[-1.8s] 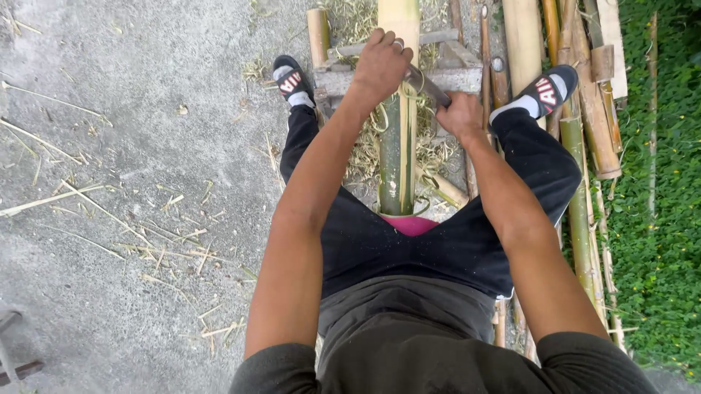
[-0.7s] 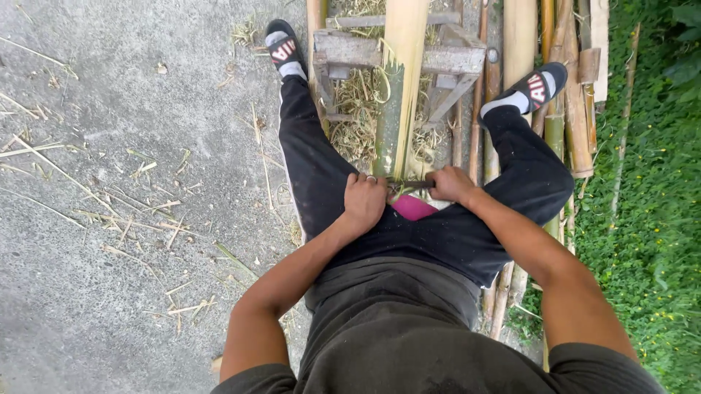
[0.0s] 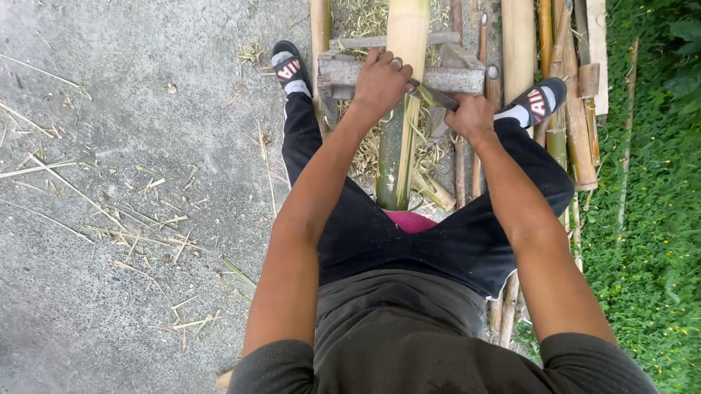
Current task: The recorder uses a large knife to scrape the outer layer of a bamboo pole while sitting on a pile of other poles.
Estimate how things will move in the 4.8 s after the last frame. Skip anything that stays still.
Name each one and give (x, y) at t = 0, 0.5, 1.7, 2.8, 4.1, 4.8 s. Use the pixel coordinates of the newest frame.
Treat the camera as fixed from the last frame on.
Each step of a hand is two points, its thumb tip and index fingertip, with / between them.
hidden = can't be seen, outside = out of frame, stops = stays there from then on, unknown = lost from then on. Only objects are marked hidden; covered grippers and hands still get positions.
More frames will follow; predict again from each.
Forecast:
large knife: (434, 95) (426, 144) (428, 106) (433, 99) (415, 171) (423, 135)
left hand: (410, 89)/(401, 78) (401, 141)/(394, 133) (409, 102)/(401, 92) (414, 74)/(413, 71) (392, 177)/(393, 171) (399, 129)/(398, 130)
right hand: (450, 112)/(452, 101) (446, 151)/(445, 144) (449, 120)/(447, 109) (443, 115)/(440, 105) (436, 174)/(432, 166) (440, 142)/(436, 135)

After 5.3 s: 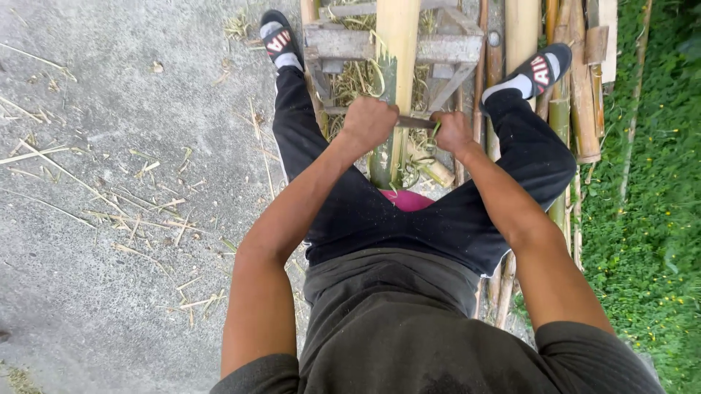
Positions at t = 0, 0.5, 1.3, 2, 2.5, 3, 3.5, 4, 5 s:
large knife: (416, 123) (406, 173) (413, 128) (407, 146) (412, 149) (407, 175) (421, 36) outside outside
left hand: (389, 115)/(385, 115) (385, 183)/(377, 182) (384, 136)/(382, 134) (380, 154)/(380, 154) (387, 158)/(387, 157) (382, 191)/(379, 190) (387, 30)/(377, 27) outside outside
right hand: (431, 124)/(431, 115) (425, 170)/(421, 164) (425, 136)/(425, 126) (422, 146)/(419, 138) (426, 153)/(423, 145) (422, 171)/(421, 164) (450, 56)/(457, 41) outside outside

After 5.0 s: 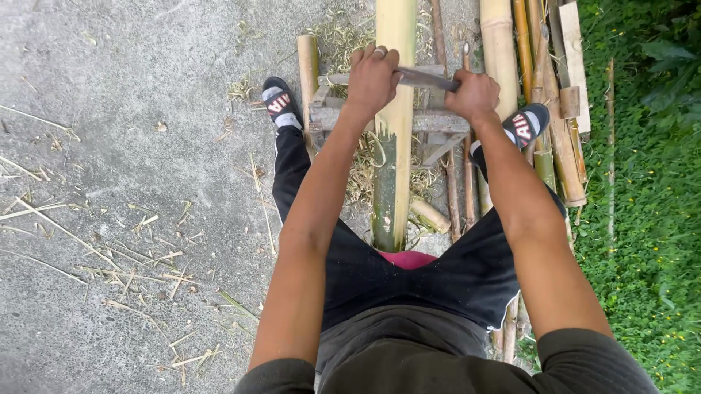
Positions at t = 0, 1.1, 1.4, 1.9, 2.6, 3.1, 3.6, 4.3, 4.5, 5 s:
large knife: (426, 80) (418, 115) (417, 100) (415, 147) (413, 248) (417, 135) (418, 170) (415, 250) (412, 229) (414, 136)
left hand: (398, 75)/(392, 67) (388, 112)/(376, 107) (386, 96)/(372, 91) (382, 144)/(370, 140) (381, 255)/(370, 253) (389, 134)/(374, 128) (387, 168)/(376, 159) (380, 255)/(371, 249) (380, 234)/(372, 225) (384, 135)/(372, 126)
right hand: (452, 92)/(453, 86) (452, 128)/(455, 119) (447, 117)/(456, 107) (444, 158)/(449, 146) (441, 252)/(446, 244) (449, 151)/(450, 138) (444, 179)/(454, 170) (442, 250)/(445, 243) (439, 231)/(442, 223) (444, 148)/(446, 139)

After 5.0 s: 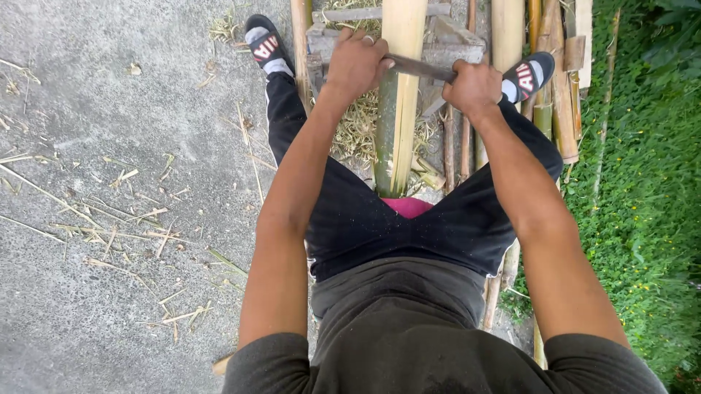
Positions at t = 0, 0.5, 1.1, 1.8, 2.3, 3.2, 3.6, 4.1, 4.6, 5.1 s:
large knife: (422, 69) (418, 131) (414, 141) (427, 84) (417, 150) (445, 19) (435, 42) (422, 121) (420, 193) (432, 41)
left hand: (391, 64)/(378, 54) (387, 129)/(374, 122) (383, 144)/(371, 141) (399, 79)/(391, 69) (390, 151)/(380, 142) (410, 14)/outside (402, 42)/(391, 29) (380, 123)/(379, 107) (383, 192)/(375, 185) (398, 37)/(387, 27)
right hand: (452, 85)/(455, 76) (443, 139)/(450, 128) (445, 144)/(447, 141) (450, 94)/(456, 88) (441, 159)/(446, 152) (480, 42)/(491, 31) (473, 61)/(482, 52) (460, 133)/(464, 124) (450, 195)/(455, 189) (471, 63)/(478, 52)

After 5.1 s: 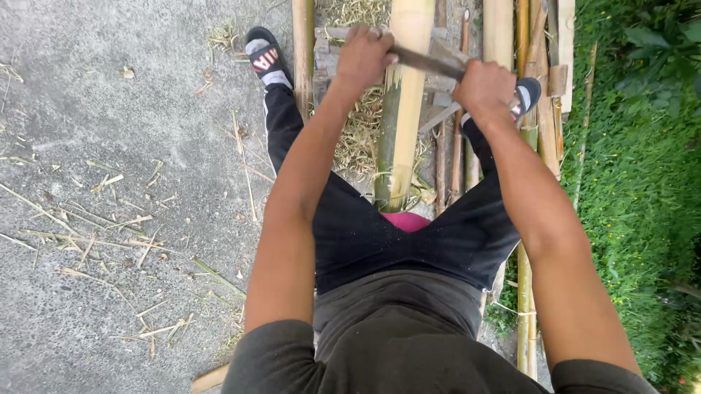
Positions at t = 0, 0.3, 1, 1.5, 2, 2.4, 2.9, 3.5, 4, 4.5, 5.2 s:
large knife: (428, 63) (428, 56) (413, 143) (409, 208) (422, 66) (416, 88) (407, 146) (403, 211) (511, 159) (500, 147) (499, 133)
left hand: (397, 58)/(387, 48) (396, 50)/(387, 39) (379, 142)/(370, 133) (370, 208)/(364, 198) (391, 61)/(381, 50) (384, 86)/(377, 70) (375, 150)/(367, 139) (366, 204)/(365, 202) (353, 190)/(350, 186) outside (432, 148)/(408, 109)
right hand: (463, 86)/(470, 77) (458, 77)/(473, 72) (449, 157)/(454, 151) (434, 220)/(438, 211) (463, 85)/(470, 78) (456, 108)/(463, 100) (446, 155)/(450, 151) (437, 216)/(438, 209) (528, 207)/(539, 197) (513, 190)/(524, 183) (516, 176)/(525, 175)

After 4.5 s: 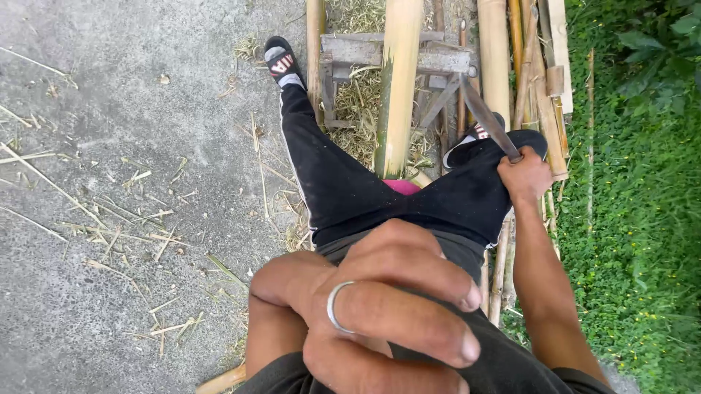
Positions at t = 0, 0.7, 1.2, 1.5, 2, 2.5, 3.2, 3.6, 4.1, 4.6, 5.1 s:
large knife: (490, 121) (488, 110) (473, 118) (466, 120) (474, 100) (466, 103) (418, 74) (425, 16) (420, 26) (411, 70) (407, 130)
partly peeled green bamboo pole: (399, 88) (399, 88) (387, 82) (389, 86) (387, 76) (388, 70) (391, 64) stops
left hand: (450, 393)/(446, 372) (417, 93)/(393, 60) (392, 133)/(385, 124) (400, 134)/(367, 125) (401, 124)/(365, 100) (404, 100)/(365, 79) (395, 59)/(385, 48) (406, 9)/outside (403, 4)/(386, 7) (391, 55)/(375, 58) (387, 117)/(371, 118)
right hand: (506, 160)/(517, 154) (508, 148)/(517, 148) (493, 148)/(503, 147) (487, 150)/(498, 150) (494, 135)/(506, 134) (490, 130)/(501, 127) (439, 94)/(439, 86) (446, 39)/(449, 36) (442, 41)/(446, 39) (430, 87)/(437, 81) (428, 139)/(435, 133)

